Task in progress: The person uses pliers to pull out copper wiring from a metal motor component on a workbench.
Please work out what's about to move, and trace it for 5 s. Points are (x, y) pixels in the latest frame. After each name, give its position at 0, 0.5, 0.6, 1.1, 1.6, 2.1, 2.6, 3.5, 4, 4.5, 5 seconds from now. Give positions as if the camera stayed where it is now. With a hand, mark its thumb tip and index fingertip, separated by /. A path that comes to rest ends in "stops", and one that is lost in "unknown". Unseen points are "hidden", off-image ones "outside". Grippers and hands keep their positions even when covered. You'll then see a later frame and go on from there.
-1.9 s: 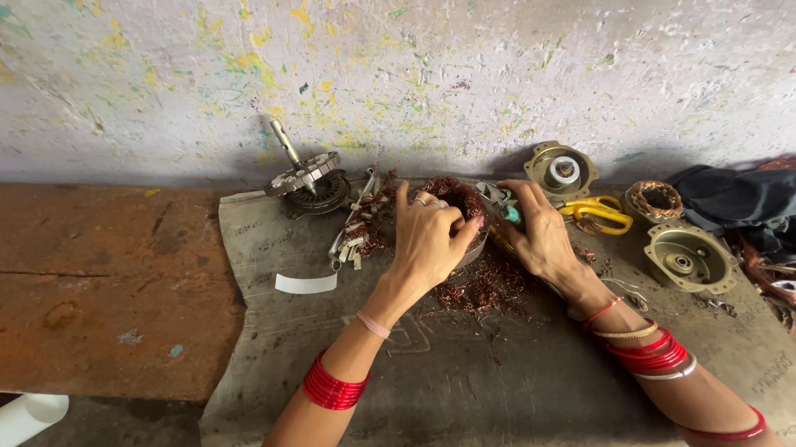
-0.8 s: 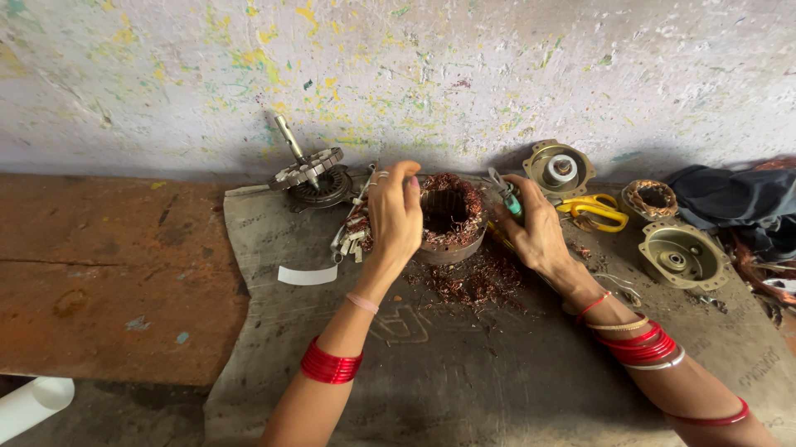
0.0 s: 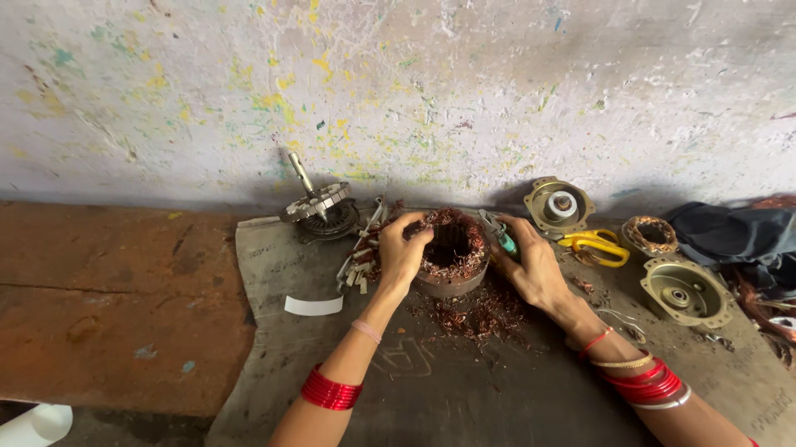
left hand: (429, 234)/(422, 217) (422, 243)/(420, 215) (422, 243)/(421, 215) (427, 245)/(421, 214) (422, 248)/(421, 214) (422, 247)/(422, 213) (454, 225)/(439, 235) (460, 245)/(451, 249) (462, 244)/(454, 248) (464, 243)/(456, 246) (462, 233)/(454, 239)
right hand: (494, 249)/(500, 219) (495, 250)/(500, 222) (495, 249)/(499, 222) (519, 256)/(504, 217) (537, 247)/(519, 203) (538, 247)/(518, 205) (536, 245)/(513, 207) (532, 236)/(510, 207) (527, 246)/(516, 231) (509, 263)/(515, 250) (516, 257)/(507, 235)

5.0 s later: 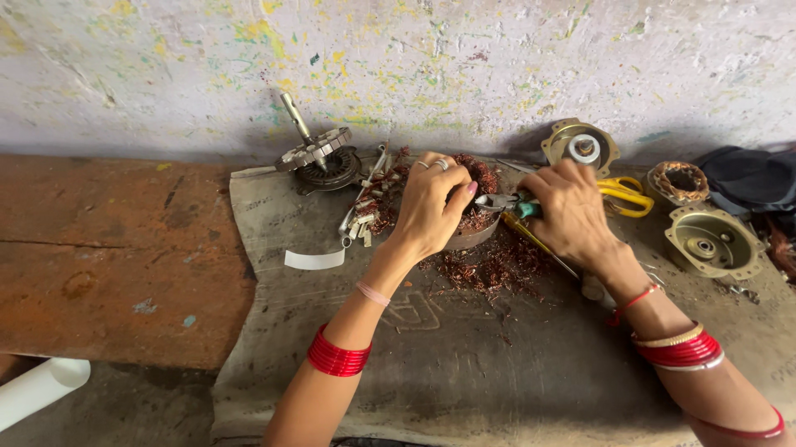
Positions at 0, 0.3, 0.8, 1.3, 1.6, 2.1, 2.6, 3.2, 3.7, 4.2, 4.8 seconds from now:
green-handled pliers: (516, 204) (523, 195) (537, 186) (529, 190) (525, 192) (528, 194) (525, 189) (515, 193) (513, 202) (525, 192) (536, 182)
left hand: (475, 182)/(465, 190) (471, 178)/(460, 190) (502, 231)/(474, 211) (489, 204)/(473, 211) (481, 196)/(468, 212) (476, 190)/(459, 207) (475, 191)/(466, 197) (478, 192)/(465, 199) (471, 187)/(463, 194) (456, 167)/(451, 187) (472, 181)/(461, 190)
right hand: (532, 208)/(524, 183) (540, 192)/(534, 170) (558, 194)/(540, 161) (547, 202)/(529, 166) (546, 205)/(526, 167) (551, 192)/(536, 159) (556, 185)/(536, 160) (545, 188)/(532, 170) (532, 197)/(530, 192) (519, 199)/(527, 191) (521, 185)/(538, 173)

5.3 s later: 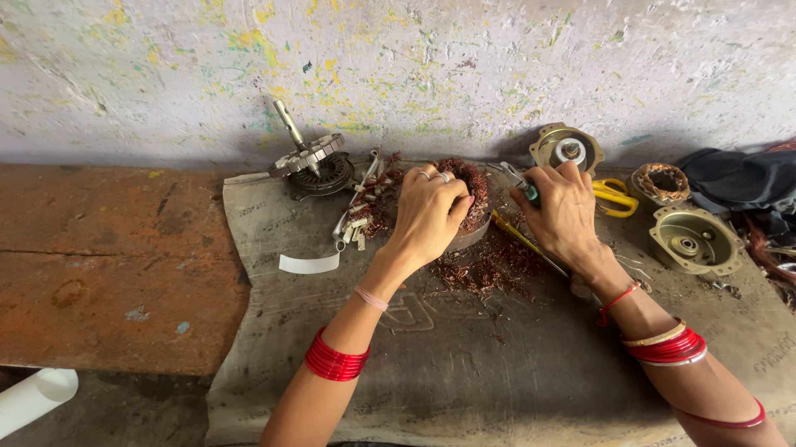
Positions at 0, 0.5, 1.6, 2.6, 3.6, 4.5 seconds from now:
metal stator with copper windings: (460, 205) (449, 206) (451, 205) (446, 182) (445, 205) (450, 206)
green-handled pliers: (526, 187) (534, 183) (533, 182) (525, 186) (528, 186) (543, 180)
left hand: (471, 197)/(462, 201) (394, 147)/(384, 138) (472, 251)/(461, 210) (459, 192)/(447, 159) (409, 156)/(408, 154) (440, 193)/(433, 164)
right hand: (511, 192)/(527, 179) (516, 189)/(533, 183) (523, 185)/(537, 174) (514, 187)/(523, 171) (512, 187)/(524, 177) (514, 188)/(512, 186)

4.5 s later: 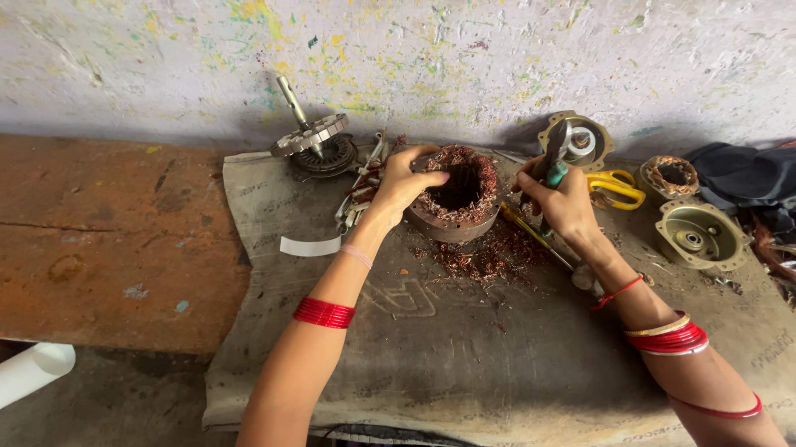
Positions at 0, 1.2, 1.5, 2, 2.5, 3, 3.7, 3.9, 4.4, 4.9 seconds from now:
metal stator with copper windings: (455, 194) (453, 176) (458, 173) (456, 173) (459, 172) (463, 175) (464, 175) (463, 175) (466, 178) (470, 176)
green-handled pliers: (552, 170) (540, 184) (535, 179) (532, 172) (530, 174) (526, 178) (523, 189) (521, 190) (526, 197) (527, 203)
left hand: (446, 180)/(439, 151) (440, 164)/(448, 131) (446, 168)/(456, 134) (445, 174)/(464, 145) (448, 177)/(468, 148) (452, 180)/(475, 151) (450, 178)/(471, 151) (449, 177)/(468, 150) (453, 180)/(472, 152) (455, 179)/(478, 150)
right hand: (522, 177)/(520, 175) (530, 182)/(531, 162) (548, 187)/(542, 138) (562, 187)/(551, 123) (561, 191)/(552, 122) (555, 183)/(538, 131) (538, 196)/(540, 170) (540, 202)/(540, 184) (542, 225)/(517, 184) (532, 234)/(515, 188)

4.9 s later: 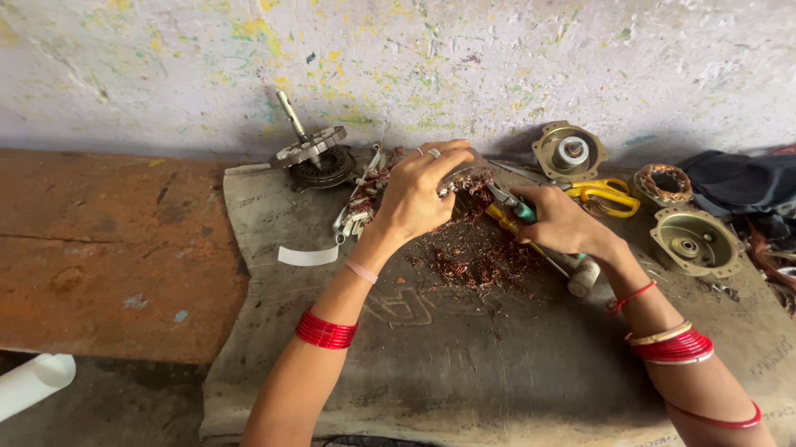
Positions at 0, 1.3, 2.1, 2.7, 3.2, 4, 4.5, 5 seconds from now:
green-handled pliers: (520, 209) (513, 181) (509, 191) (516, 197) (513, 196) stops
left hand: (447, 187)/(468, 158) (444, 187)/(461, 157) (440, 182)/(454, 141) (438, 182)/(461, 142) (436, 174)/(460, 140) (435, 181)/(456, 142) stops
right hand: (525, 238)/(508, 194) (526, 199)/(525, 137) (518, 209)/(524, 181) (540, 227)/(497, 173) (529, 229)/(499, 181) (520, 226)/(503, 177) (515, 225)/(500, 185) (506, 217)/(500, 189)

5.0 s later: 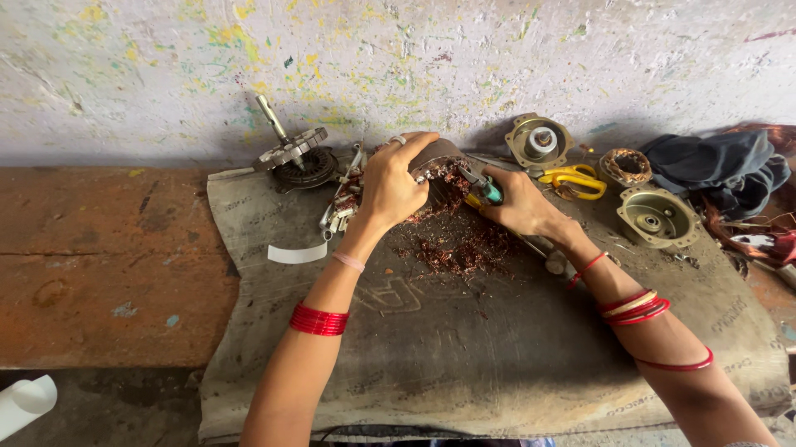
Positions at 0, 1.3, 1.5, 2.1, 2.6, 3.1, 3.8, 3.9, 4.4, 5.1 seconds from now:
metal stator with copper windings: (437, 175) (435, 178) (435, 177) (436, 176) (437, 177) (436, 175) (435, 172) (435, 171) (431, 169) (408, 164)
green-handled pliers: (488, 187) (489, 196) (488, 196) (489, 196) (487, 195) (491, 186) (494, 187) (500, 186) (492, 178) (457, 164)
left hand: (421, 174)/(434, 136) (420, 176)/(434, 138) (423, 174)/(433, 137) (421, 179)/(434, 138) (423, 176)/(434, 138) (422, 179)/(434, 138) (423, 174)/(434, 137) (421, 174)/(432, 135) (417, 183)/(421, 136) (399, 179)/(394, 130)
right hand: (488, 207)/(480, 181) (485, 217)/(493, 184) (485, 216)/(495, 184) (487, 213)/(497, 192) (484, 208)/(495, 185) (491, 206)/(501, 157) (522, 189)/(518, 140) (523, 179)/(520, 136) (514, 197)/(522, 133) (474, 186)/(488, 126)

